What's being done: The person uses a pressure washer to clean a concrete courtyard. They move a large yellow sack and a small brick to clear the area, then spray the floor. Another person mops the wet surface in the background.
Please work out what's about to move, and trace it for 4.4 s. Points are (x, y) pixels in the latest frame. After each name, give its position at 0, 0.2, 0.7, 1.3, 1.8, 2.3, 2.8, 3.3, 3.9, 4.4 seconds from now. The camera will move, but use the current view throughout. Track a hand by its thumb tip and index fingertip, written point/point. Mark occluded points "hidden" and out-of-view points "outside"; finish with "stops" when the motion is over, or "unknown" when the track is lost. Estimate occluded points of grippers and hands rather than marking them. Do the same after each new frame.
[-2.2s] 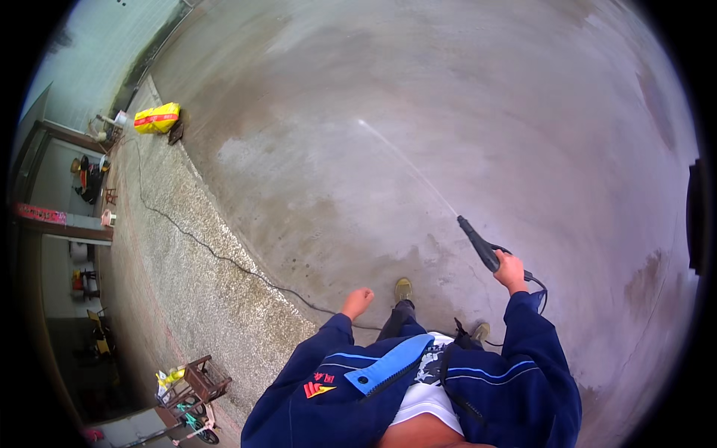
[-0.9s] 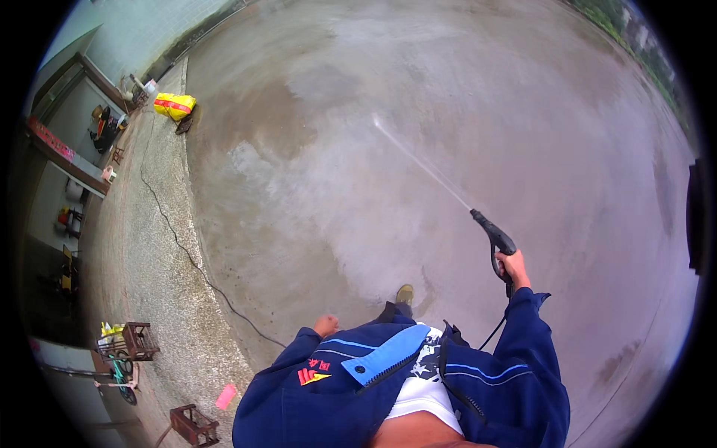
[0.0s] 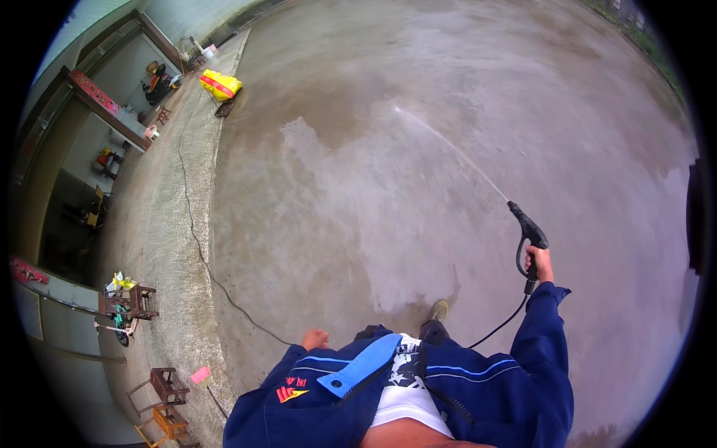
black pressure washer spray gun: (531, 230) (537, 198) (531, 164) (494, 116) (469, 144) (457, 142) (451, 175) (457, 206) (447, 232) (437, 232)
left hand: (328, 333)/(328, 335) (348, 321)/(348, 325) (366, 297)/(364, 301) (371, 249)/(373, 254) (395, 266)/(396, 272) (389, 280)/(391, 284) (367, 337)/(370, 339) (376, 342)/(379, 343) (395, 349)/(399, 351) (397, 353)/(401, 354)
right hand: (527, 246)/(530, 251) (536, 214)/(539, 219) (530, 177)/(532, 181) (497, 128)/(502, 133) (482, 154)/(481, 149) (469, 152)/(468, 146) (464, 186)/(463, 180) (472, 216)/(471, 210) (466, 236)/(465, 231) (454, 234)/(453, 231)

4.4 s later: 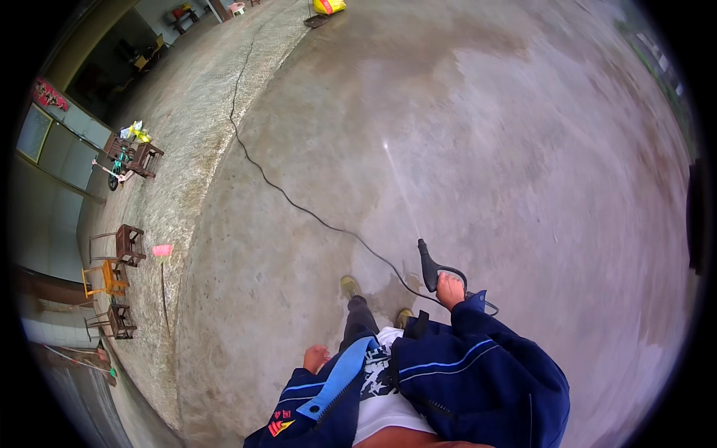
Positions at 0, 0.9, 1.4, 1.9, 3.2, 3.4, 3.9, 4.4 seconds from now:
black pressure washer spray gun: (430, 269) (362, 197) (340, 160) (313, 130) (251, 113) (266, 106) (287, 112) (322, 101)
left hand: (326, 346)/(328, 348) (256, 306)/(259, 306) (248, 278)/(251, 282) (227, 233)/(229, 238) (186, 194)/(186, 197) (185, 189)/(185, 192) (193, 170)/(193, 174) (206, 151)/(207, 156)
right hand: (443, 282)/(445, 278) (368, 213)/(370, 209) (344, 173)/(346, 170) (321, 139)/(323, 136) (256, 119)/(258, 116) (265, 116)/(268, 114) (285, 122)/(290, 121) (317, 111)/(322, 111)

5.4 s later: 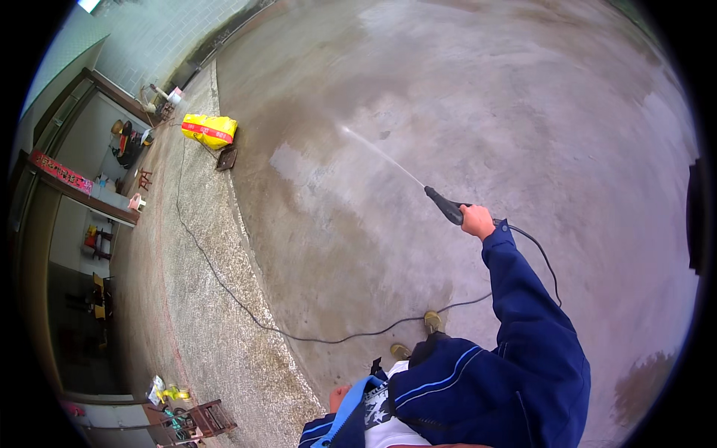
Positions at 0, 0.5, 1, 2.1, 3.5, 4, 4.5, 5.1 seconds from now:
black pressure washer spray gun: (448, 208) (424, 226) (387, 277) (341, 358) (241, 332) (222, 312) (199, 296) (180, 299)
left hand: (349, 385)/(351, 393) (333, 382)/(336, 388) (305, 389)/(308, 391) (304, 414)/(309, 415) (247, 411)/(248, 415) (215, 386)/(219, 389) (194, 363)/(196, 363) (182, 359)/(183, 360)
right hand: (467, 218)/(465, 213) (439, 238)/(437, 232) (399, 292)/(401, 285) (357, 367)/(357, 361) (248, 343)/(249, 340) (228, 324)/(229, 321) (203, 307)/(203, 303) (183, 306)/(184, 304)

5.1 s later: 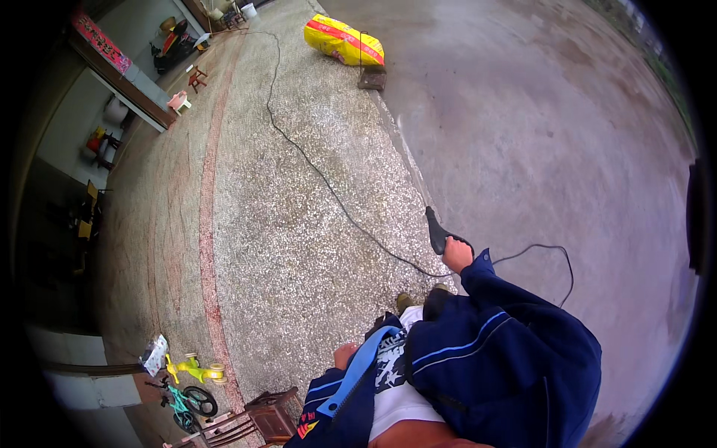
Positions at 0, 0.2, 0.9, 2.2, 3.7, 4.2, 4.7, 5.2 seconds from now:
black pressure washer spray gun: (437, 234) (439, 213) (415, 166) (421, 165) (428, 204) (431, 199) (427, 205) (443, 158)
left hand: (360, 347)/(356, 349) (351, 345)/(350, 348) (347, 328)/(346, 328) (318, 241)/(323, 244) (307, 234)/(308, 242) (297, 237)/(298, 243) (296, 235)/(297, 240) (306, 220)/(307, 226)
right hand: (450, 247)/(452, 242) (445, 231)/(448, 226) (426, 184)/(428, 180) (430, 177)/(433, 175) (432, 222)/(437, 217) (431, 217)/(436, 212) (424, 220)/(429, 218) (445, 174)/(448, 170)

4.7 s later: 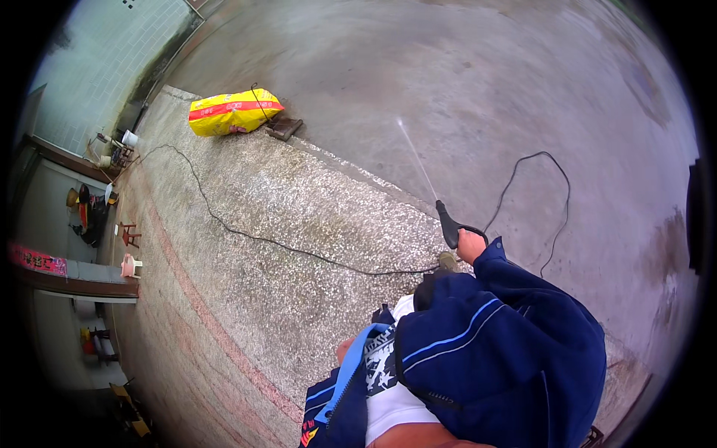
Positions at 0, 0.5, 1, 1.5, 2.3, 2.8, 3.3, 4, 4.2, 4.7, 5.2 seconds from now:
black pressure washer spray gun: (450, 227) (431, 173) (389, 137) (352, 121) (318, 122) (325, 129) (289, 138) (244, 187) (230, 200) (204, 185) (199, 195)
dark brown long-handled dustpan: (283, 128) (283, 128) (283, 128) (283, 128) (283, 128) (287, 123) (267, 175) (250, 271) (247, 270) (255, 274) (266, 280)
left hand: (355, 338)/(359, 340) (353, 320)/(356, 322) (325, 251)/(329, 255) (282, 202)/(278, 204) (256, 83)/(248, 84) (258, 95)/(257, 97) (214, 161)/(214, 163) (201, 260)/(200, 261) (204, 274)/(203, 274) (212, 279)/(213, 280) (210, 280)/(211, 281)
right hand: (458, 243)/(460, 237) (444, 187)/(444, 182) (402, 147)/(402, 142) (366, 128)/(364, 123) (321, 128)/(321, 120) (327, 137)/(328, 129) (298, 143)/(298, 137) (252, 195)/(251, 187) (237, 207)/(237, 200) (210, 197)/(209, 190) (206, 205)/(205, 197)

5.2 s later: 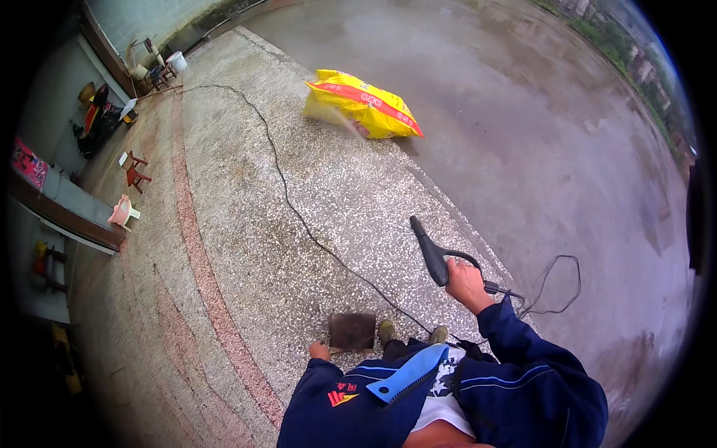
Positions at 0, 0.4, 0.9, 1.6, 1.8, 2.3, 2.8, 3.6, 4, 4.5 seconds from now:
black pressure washer spray gun: (432, 255) (419, 264) (444, 277) (436, 262) (445, 248) (449, 199) (459, 123) (437, 60) (438, 59) (453, 68)
dark brown long-handled dustpan: (352, 332) (334, 321) (331, 316) (332, 315) (333, 314) (333, 309) hidden hidden hidden hidden
left hand: (325, 341)/(323, 341) (327, 345)/(325, 341) (317, 338)/(314, 334) (312, 334)/(306, 330) (309, 326)/(304, 327) (310, 274)/(307, 277) (306, 144)/(305, 155) (318, 82)/(314, 96) (312, 92)/(313, 99) (321, 94)/(320, 96)
right hand: (451, 279)/(454, 268) (440, 283)/(442, 274) (458, 299)/(460, 291) (448, 282)/(451, 275) (453, 271)/(455, 264) (460, 216)/(462, 212) (468, 133)/(468, 132) (439, 61)/(442, 62) (441, 60)/(443, 60) (456, 71)/(458, 71)

